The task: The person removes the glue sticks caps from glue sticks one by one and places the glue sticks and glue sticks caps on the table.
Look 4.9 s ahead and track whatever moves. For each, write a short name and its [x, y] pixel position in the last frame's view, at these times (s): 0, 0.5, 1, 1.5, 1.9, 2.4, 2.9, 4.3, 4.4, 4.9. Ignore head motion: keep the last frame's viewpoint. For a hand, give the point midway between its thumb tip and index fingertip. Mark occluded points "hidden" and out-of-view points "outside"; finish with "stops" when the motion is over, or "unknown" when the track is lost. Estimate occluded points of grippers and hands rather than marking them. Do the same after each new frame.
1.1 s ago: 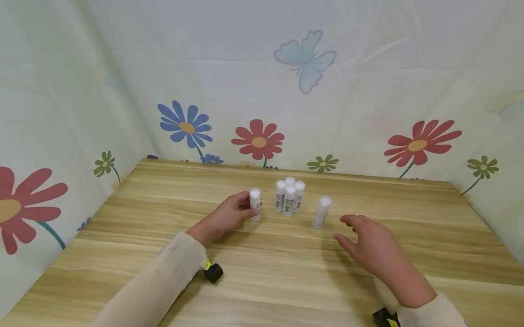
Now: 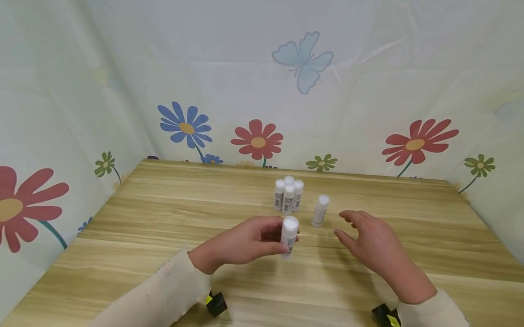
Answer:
white glue stick: [289, 237] [291, 242] [295, 251] [296, 256] [296, 256] [296, 261] [296, 266] [222, 207] stops
translucent glue stick cap: [291, 223] [293, 228] [298, 236] [299, 241] [299, 242] [299, 244] [302, 243] [359, 223] [359, 224] [359, 231]
left hand: [297, 238] [300, 244] [304, 251] [303, 256] [303, 257] [303, 260] [304, 263] [233, 206] stops
right hand: [339, 223] [329, 221] [304, 234] [299, 239] [300, 240] [300, 241] [304, 238] [359, 220] [359, 222] [357, 230]

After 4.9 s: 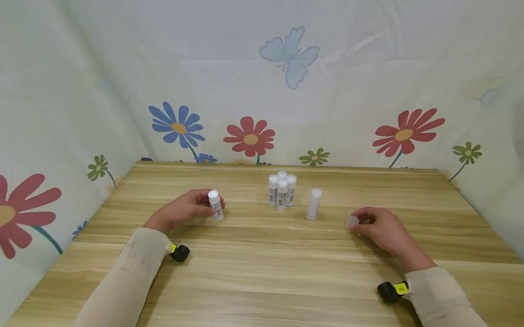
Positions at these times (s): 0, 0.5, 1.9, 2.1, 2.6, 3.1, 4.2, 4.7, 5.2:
white glue stick: [314, 204] [314, 204] [314, 204] [314, 204] [313, 204] [313, 205] [310, 205] [285, 241] [283, 245]
translucent glue stick cap: [317, 193] [317, 193] [317, 193] [317, 193] [316, 193] [317, 194] [316, 191] [288, 224] [285, 229]
left hand: [227, 204] [226, 204] [227, 182] [230, 181] [253, 198] [277, 225] [290, 245] stops
right hand: [351, 221] [351, 221] [329, 199] [322, 196] [314, 194] [315, 195] [314, 192] [287, 225] [283, 231]

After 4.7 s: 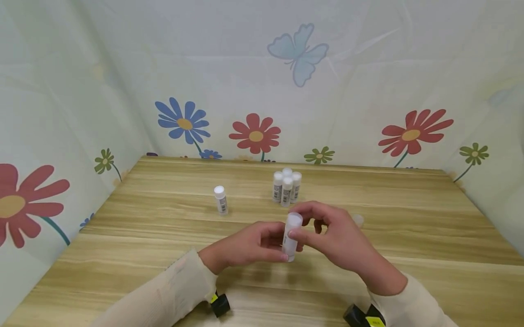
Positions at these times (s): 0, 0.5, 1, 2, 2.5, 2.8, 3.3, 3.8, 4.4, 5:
white glue stick: [292, 237] [289, 241] [289, 241] [289, 237] [290, 240] [290, 246] [286, 239] [257, 203] [239, 197] [235, 196]
translucent glue stick cap: [295, 221] [291, 226] [291, 225] [291, 222] [292, 222] [294, 219] [303, 213] [336, 196] [342, 211] [341, 216]
left hand: [297, 243] [297, 243] [297, 243] [298, 238] [296, 242] [297, 245] [293, 239] [265, 201] [246, 195] [242, 193]
right hand: [294, 221] [290, 227] [291, 227] [292, 219] [293, 221] [296, 218] [306, 211] [335, 194] [343, 208] [343, 213]

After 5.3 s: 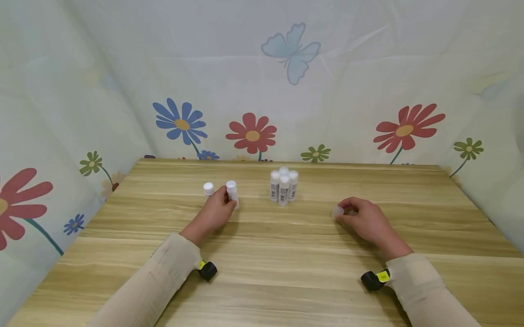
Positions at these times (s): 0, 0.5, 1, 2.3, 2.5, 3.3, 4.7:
white glue stick: [274, 186] [274, 186] [274, 186] [274, 186] [274, 186] [272, 187] [297, 224]
translucent glue stick cap: [274, 174] [274, 174] [274, 174] [274, 174] [275, 175] [273, 176] [299, 208]
left hand: [240, 192] [241, 182] [248, 169] [277, 180] [279, 181] [277, 183] [300, 219]

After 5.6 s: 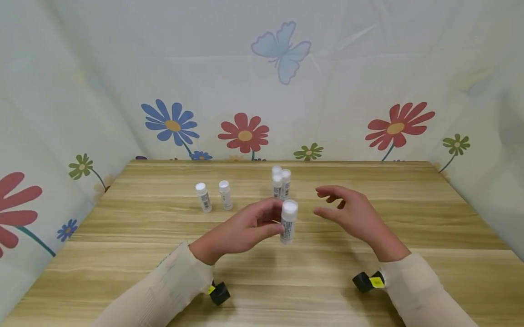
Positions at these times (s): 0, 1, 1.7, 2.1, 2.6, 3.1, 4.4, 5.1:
white glue stick: [288, 223] [291, 226] [291, 227] [291, 235] [274, 227] [227, 211] [213, 212] [213, 212]
translucent glue stick cap: [290, 208] [292, 212] [295, 212] [299, 208] [310, 199] [327, 218] [340, 229] [340, 229]
left hand: [292, 217] [295, 220] [296, 221] [295, 226] [278, 220] [234, 206] [218, 208] [225, 190]
right hand: [317, 199] [295, 212] [297, 211] [302, 208] [312, 200] [328, 216] [341, 228] [341, 228]

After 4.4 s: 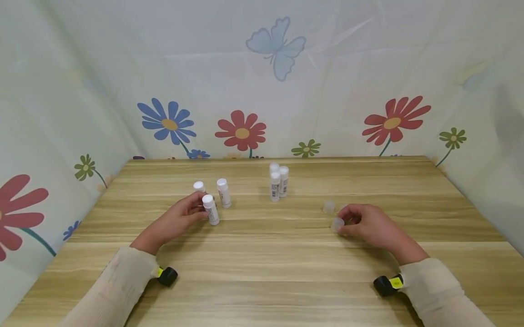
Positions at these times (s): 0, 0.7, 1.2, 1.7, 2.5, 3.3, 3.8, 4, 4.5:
white glue stick: [275, 187] [275, 187] [275, 187] [275, 187] [275, 186] [271, 185] [273, 193] [273, 199] [280, 222]
left hand: [217, 206] [223, 188] [251, 185] [270, 185] [280, 185] [276, 183] [279, 191] [279, 199] [287, 219]
right hand: [339, 223] [339, 223] [339, 222] [338, 223] [339, 223] [339, 222] [337, 219] [331, 214] [309, 218]

